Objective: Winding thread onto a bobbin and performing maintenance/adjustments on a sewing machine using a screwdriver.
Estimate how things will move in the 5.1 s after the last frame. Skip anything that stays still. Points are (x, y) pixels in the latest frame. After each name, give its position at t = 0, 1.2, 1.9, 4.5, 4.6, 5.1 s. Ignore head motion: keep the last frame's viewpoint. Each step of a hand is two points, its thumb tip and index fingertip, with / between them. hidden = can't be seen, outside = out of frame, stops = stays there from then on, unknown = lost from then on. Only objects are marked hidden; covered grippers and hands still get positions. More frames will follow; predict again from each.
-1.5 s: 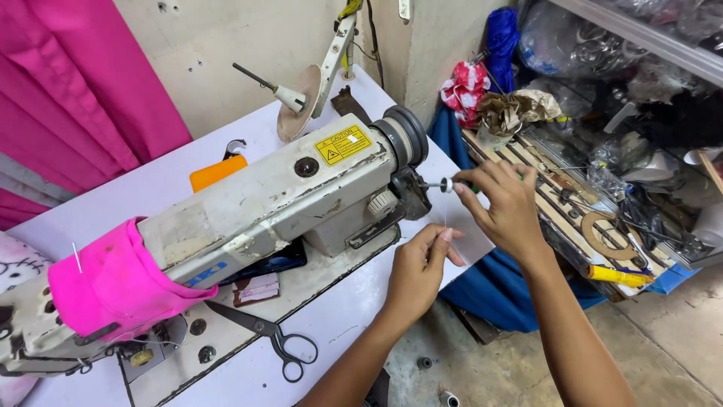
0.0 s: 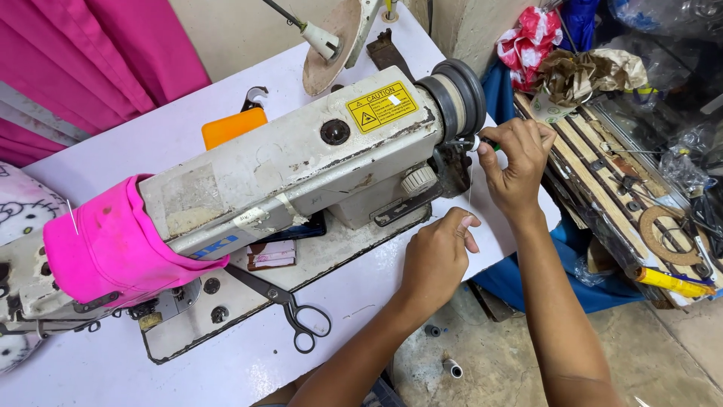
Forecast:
green-handled screwdriver: (487, 142) (486, 148) (485, 147) (502, 225) (493, 240) (512, 270)
small metal bobbin: (474, 142) (473, 147) (472, 146) (484, 208) (474, 221) (502, 251)
left hand: (463, 220)/(475, 225) (464, 232)/(474, 240) (463, 275)/(474, 285) outside outside (451, 317)/(458, 312)
right hand: (480, 142)/(480, 139) (477, 147)/(475, 139) (482, 149)/(477, 139) (491, 218)/(488, 216) (483, 231)/(475, 228) (487, 253)/(492, 263)

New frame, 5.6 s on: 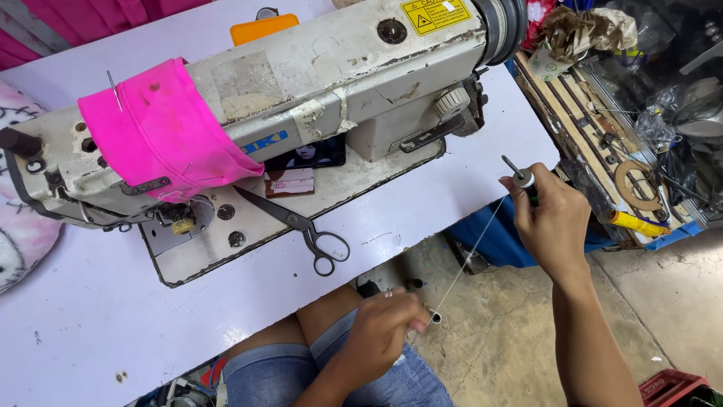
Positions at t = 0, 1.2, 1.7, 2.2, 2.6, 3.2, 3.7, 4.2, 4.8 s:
green-handled screwdriver: (530, 190) hidden (480, 195) (568, 99) (554, 77) (552, 79) (546, 78) stops
small metal bobbin: (523, 179) hidden (466, 188) (555, 96) (541, 76) (538, 76) (533, 77) stops
left hand: (399, 312)/(419, 331) (352, 336)/(340, 301) (481, 248)/(487, 226) (523, 180)/(542, 185) (523, 167)/(532, 176) (521, 171)/(532, 180) (515, 179)/(525, 189) (513, 191)/(527, 199) (516, 190)/(527, 203)

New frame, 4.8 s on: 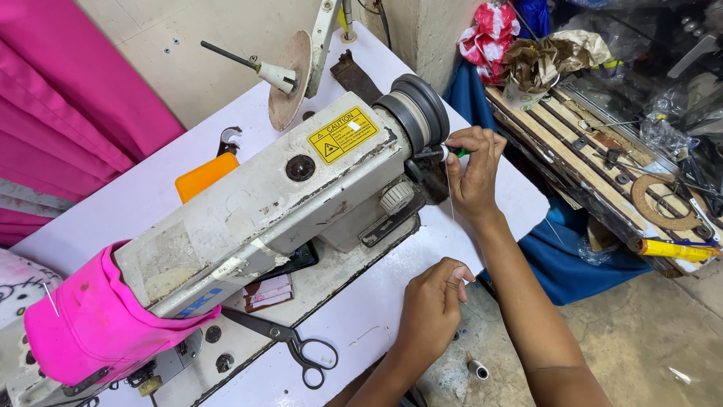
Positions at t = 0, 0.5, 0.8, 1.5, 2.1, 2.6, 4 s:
left hand: (455, 270)/(471, 282) (454, 276)/(471, 283) (459, 270)/(472, 282) (465, 276)/(478, 291) (461, 279)/(475, 295) stops

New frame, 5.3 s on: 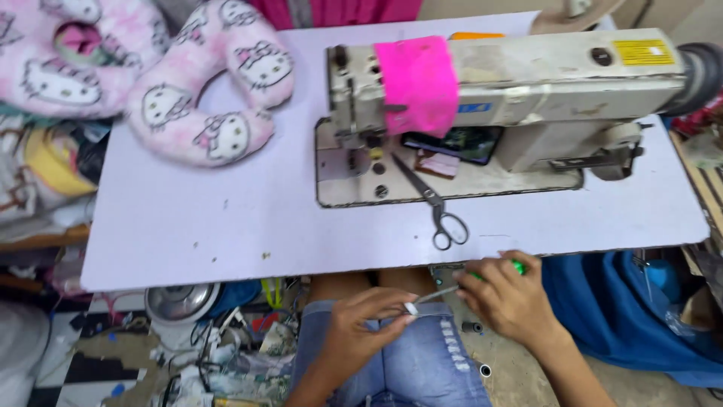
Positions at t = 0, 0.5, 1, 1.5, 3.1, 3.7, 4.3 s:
green-handled screwdriver: (477, 279) (454, 236) (499, 314) (439, 390) hidden (708, 386) (640, 305)
small metal bobbin: (410, 308) (321, 273) (351, 248) (432, 256) hidden hidden hidden
black metal scissors: (434, 200) (436, 211) (477, 282) (432, 335) outside (701, 357) (605, 262)
left hand: (411, 319)/(414, 298) (321, 276)/(325, 268) (348, 254)/(355, 245) (425, 261)/(435, 254) outside (435, 290)/(431, 281) (435, 303)/(427, 303)
right hand: (457, 286)/(461, 276) (446, 248)/(458, 227) (479, 330)/(473, 316) (464, 350)/(400, 366) outside (673, 360)/(685, 348) (598, 305)/(612, 266)

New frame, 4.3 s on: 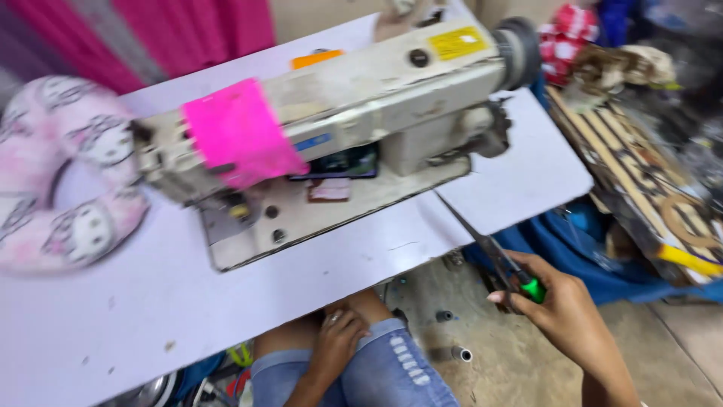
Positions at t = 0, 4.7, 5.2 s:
left hand: (370, 329)/(363, 332) (291, 57)/(304, 46) (221, 52)/(239, 39)

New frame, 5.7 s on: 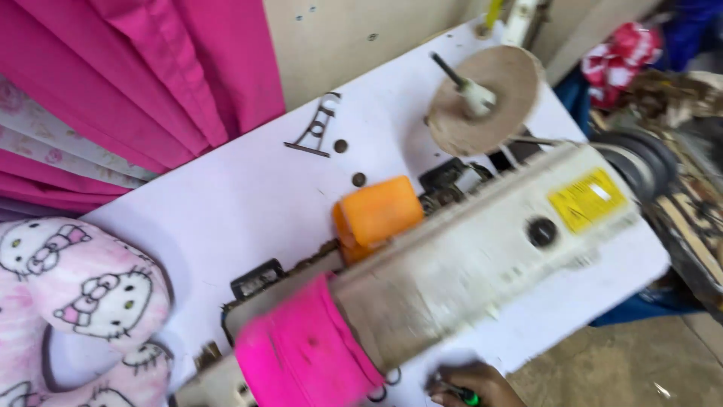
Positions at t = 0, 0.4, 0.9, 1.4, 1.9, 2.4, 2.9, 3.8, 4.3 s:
green-handled screwdriver: (465, 396) outside outside (586, 406) (597, 404) (610, 401) outside outside outside
cone of white thread: hidden (495, 366) (495, 366) (495, 366) (498, 360) (583, 362) outside outside outside
left hand: (113, 348)/(131, 327) (394, 325)/(401, 314) outside outside outside (541, 376)/(545, 358) outside outside outside
right hand: (440, 402)/(434, 394) outside outside (572, 397)/(567, 399) (495, 363)/(503, 368) (592, 385)/(599, 377) outside outside outside

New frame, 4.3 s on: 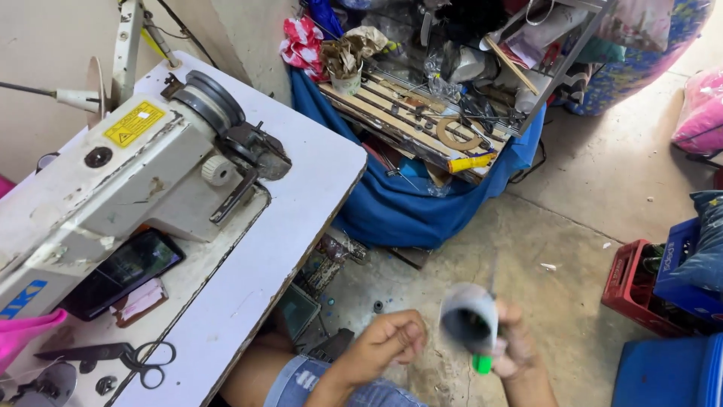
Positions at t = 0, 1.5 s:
green-handled screwdriver: (483, 357) (463, 223)
cone of white thread: (469, 319) (424, 264)
left hand: (417, 329)/(413, 350) (396, 269)/(400, 281)
right hand: (494, 313)/(465, 319) (445, 239)/(427, 232)

